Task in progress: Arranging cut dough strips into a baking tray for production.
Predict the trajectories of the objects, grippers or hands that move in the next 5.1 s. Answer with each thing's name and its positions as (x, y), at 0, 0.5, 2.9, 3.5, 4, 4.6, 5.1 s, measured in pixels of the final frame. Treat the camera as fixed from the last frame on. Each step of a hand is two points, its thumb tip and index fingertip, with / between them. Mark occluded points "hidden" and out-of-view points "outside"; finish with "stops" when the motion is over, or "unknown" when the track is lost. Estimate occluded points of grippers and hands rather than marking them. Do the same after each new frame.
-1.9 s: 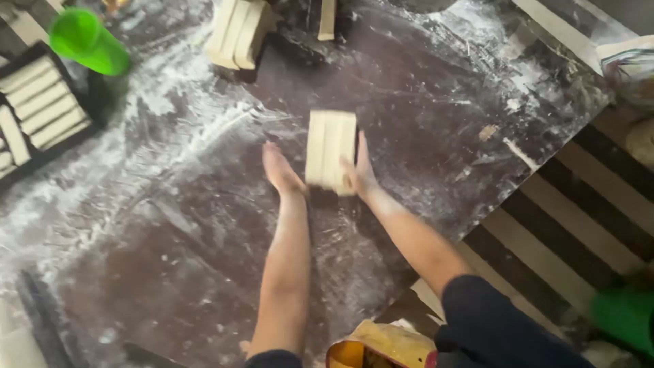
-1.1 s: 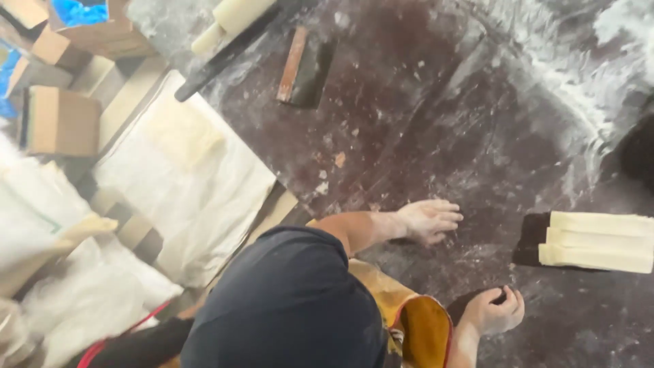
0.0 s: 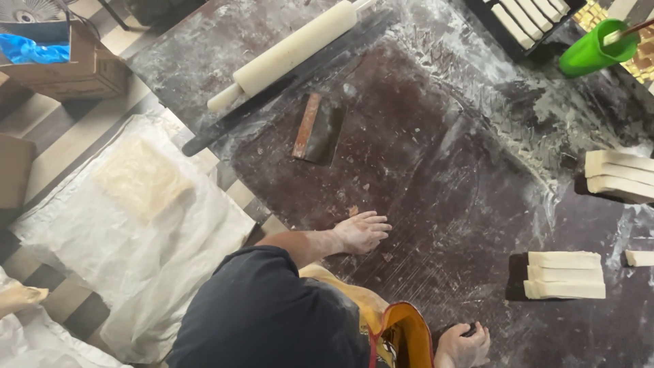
left hand: (377, 243)/(386, 235) (377, 242)/(387, 233) (380, 215)/(389, 207) stops
right hand: (469, 325)/(477, 323) (469, 323)/(476, 323) (458, 292)/(472, 293) stops

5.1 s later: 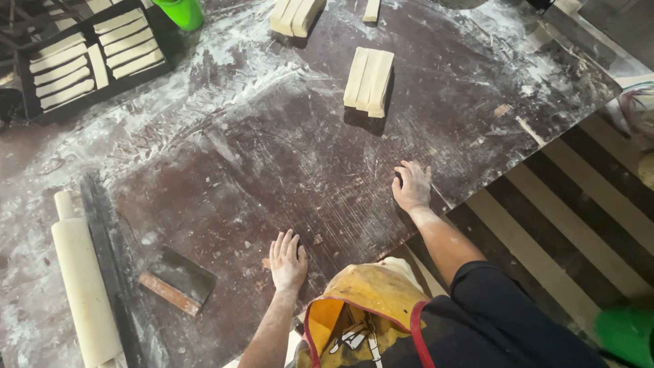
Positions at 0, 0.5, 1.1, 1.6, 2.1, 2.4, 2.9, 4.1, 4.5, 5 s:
black baking tray: hidden hidden (238, 23) (197, 124) (207, 211) (238, 220) (301, 242) (343, 228) (281, 237) (281, 237)
black baking tray: hidden hidden (309, 26) (203, 135) (185, 210) (163, 245) stops
bunch of dough strips: hidden hidden hidden hidden hidden hidden hidden (317, 113) (310, 198) (349, 215)
left hand: (301, 246)/(296, 234) (302, 245)/(297, 233) (250, 148)/(246, 142) (196, 207)/(196, 192) (242, 298)/(233, 282) (266, 316)/(256, 302) (320, 346)/(307, 328) (354, 303)/(328, 309) (326, 225)/(311, 203) (350, 237)/(348, 231)
right hand: (395, 179)/(397, 167) (396, 179)/(399, 168) (395, 172)/(400, 161) (267, 142)/(288, 131) (282, 220)/(299, 194) (322, 218)/(324, 209) (354, 55)/(362, 49) (316, 113)/(314, 102) (299, 185)/(292, 173) (345, 199)/(347, 193)

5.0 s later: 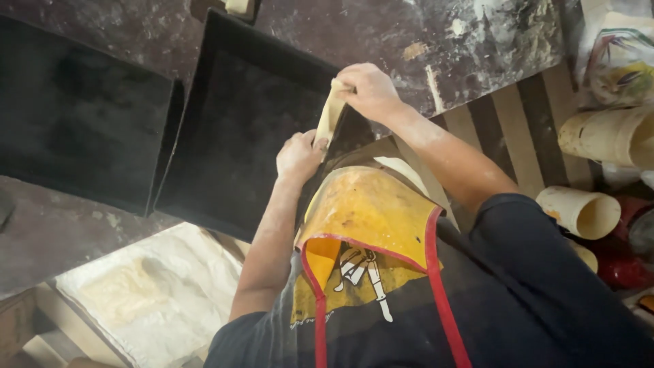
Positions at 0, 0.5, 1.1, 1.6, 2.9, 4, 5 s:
bunch of dough strips: (330, 114) (314, 115) (316, 108) (328, 115) (305, 50) (236, 119) (236, 119)
dough strip: hidden hidden hidden hidden hidden (260, 41) (241, 87)
left hand: (323, 140)/(317, 133) (315, 136)/(311, 129) (315, 132)/(306, 119) (324, 121)/(299, 104) (284, 97)/(281, 90) (252, 87)/(251, 73) (286, 179)/(275, 174)
right hand: (336, 93)/(339, 85) (328, 86)/(326, 73) (322, 77)/(319, 64) (326, 86)/(323, 76) outside (263, 4)/outside outside

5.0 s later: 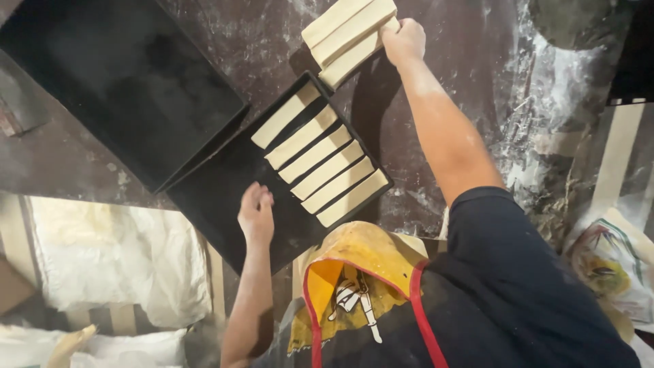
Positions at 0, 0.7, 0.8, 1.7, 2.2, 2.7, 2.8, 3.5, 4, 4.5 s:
bunch of dough strips: (356, 56) (310, 107) (288, 135) (264, 194) (263, 191) (264, 175) (262, 175) (249, 166) stops
dough strip: hidden hidden hidden hidden hidden hidden hidden (279, 200) (244, 179) (208, 134)
left hand: (264, 194)/(257, 183) (281, 172)/(282, 159) (275, 166)/(273, 140) (268, 210)/(272, 194) (267, 201)/(258, 175) (251, 184)/(247, 182) (245, 181)/(242, 181) (271, 205)/(268, 200) (239, 182)/(237, 177) (264, 201)/(264, 194)
right hand: (384, 26)/(398, 22) (322, 98)/(320, 77) (304, 120)/(305, 102) (273, 183)/(276, 171) (281, 179)/(287, 171) (286, 156)/(294, 149) (283, 153)/(291, 147) (306, 179)/(307, 176) (275, 156)/(275, 147) (310, 182)/(307, 177)

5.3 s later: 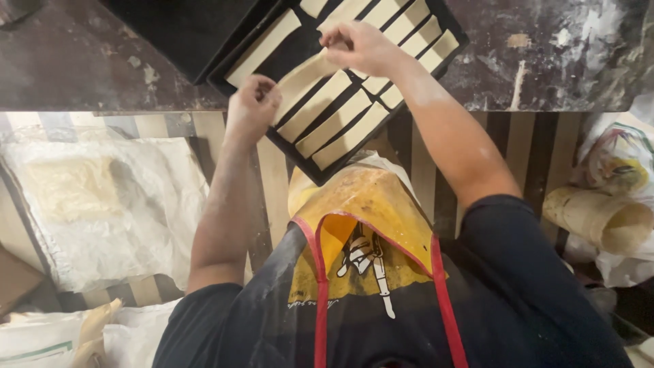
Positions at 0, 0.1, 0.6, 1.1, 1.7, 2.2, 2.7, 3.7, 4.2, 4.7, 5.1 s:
black baking tray: (335, 63) (335, 63) (335, 63) (344, 63) (365, 67) (425, 49) (524, 64) stops
black baking tray: (184, 26) (184, 26) (184, 26) (184, 26) (184, 26) (184, 26) outside (289, 58) (228, 80) stops
bunch of dough strips: (343, 12) (343, 12) (343, 12) outside (539, 32) stops
bunch of dough strips: (304, 82) (297, 69) (279, 65) (462, 65) stops
bunch of dough strips: hidden hidden hidden hidden hidden hidden hidden hidden (330, 47) (321, 93) (313, 77)
left hand: (279, 93)/(274, 87) (273, 87)/(268, 79) (260, 96)/(259, 82) (273, 132)/(244, 110) (293, 143)/(269, 118) (338, 124)/(317, 96) (288, 71)/(272, 55) (274, 148)/(265, 136) (318, 89)/(321, 60) (305, 116)/(302, 102) (302, 110)/(304, 98)
right hand: (329, 59)/(325, 44) (319, 48)/(315, 32) (312, 50)/(299, 38) (338, 40)/(346, 8) (408, 128)/(418, 112) (433, 122)/(438, 109) outside unknown

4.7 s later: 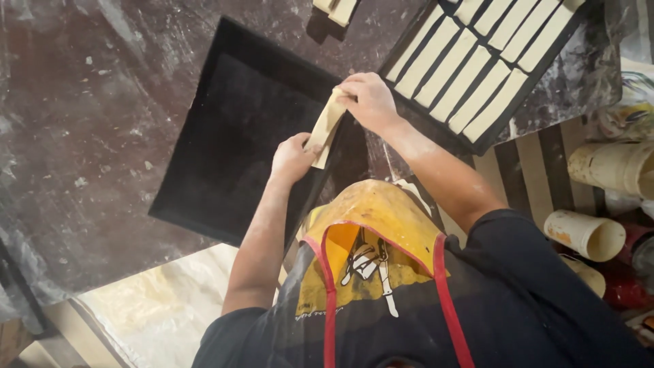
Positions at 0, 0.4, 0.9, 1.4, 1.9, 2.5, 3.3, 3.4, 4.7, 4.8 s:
bunch of dough strips: (327, 123) (316, 112) (309, 121) (299, 103) (279, 96) (254, 97) (259, 85) stops
dough strip: hidden hidden hidden (315, 128) (315, 128) (315, 128) (319, 127) (316, 129) (250, 96) (248, 96)
left hand: (319, 148)/(312, 138) (315, 143)/(313, 134) (312, 136)/(290, 112) (291, 130)/(282, 123) (270, 120)/(263, 115) (240, 126)/(235, 121) (314, 138)/(307, 126) (315, 138)/(307, 123) (240, 139)/(225, 125) (240, 136)/(226, 122)
right hand: (339, 99)/(338, 88) (329, 85)/(324, 73) (315, 109)/(311, 101) (313, 75)/(311, 67) (290, 61)/(294, 55) (302, 58)/(296, 51) (333, 102)/(331, 100) (333, 111)/(330, 109) (270, 94)/(268, 64) (270, 93)/(268, 61)

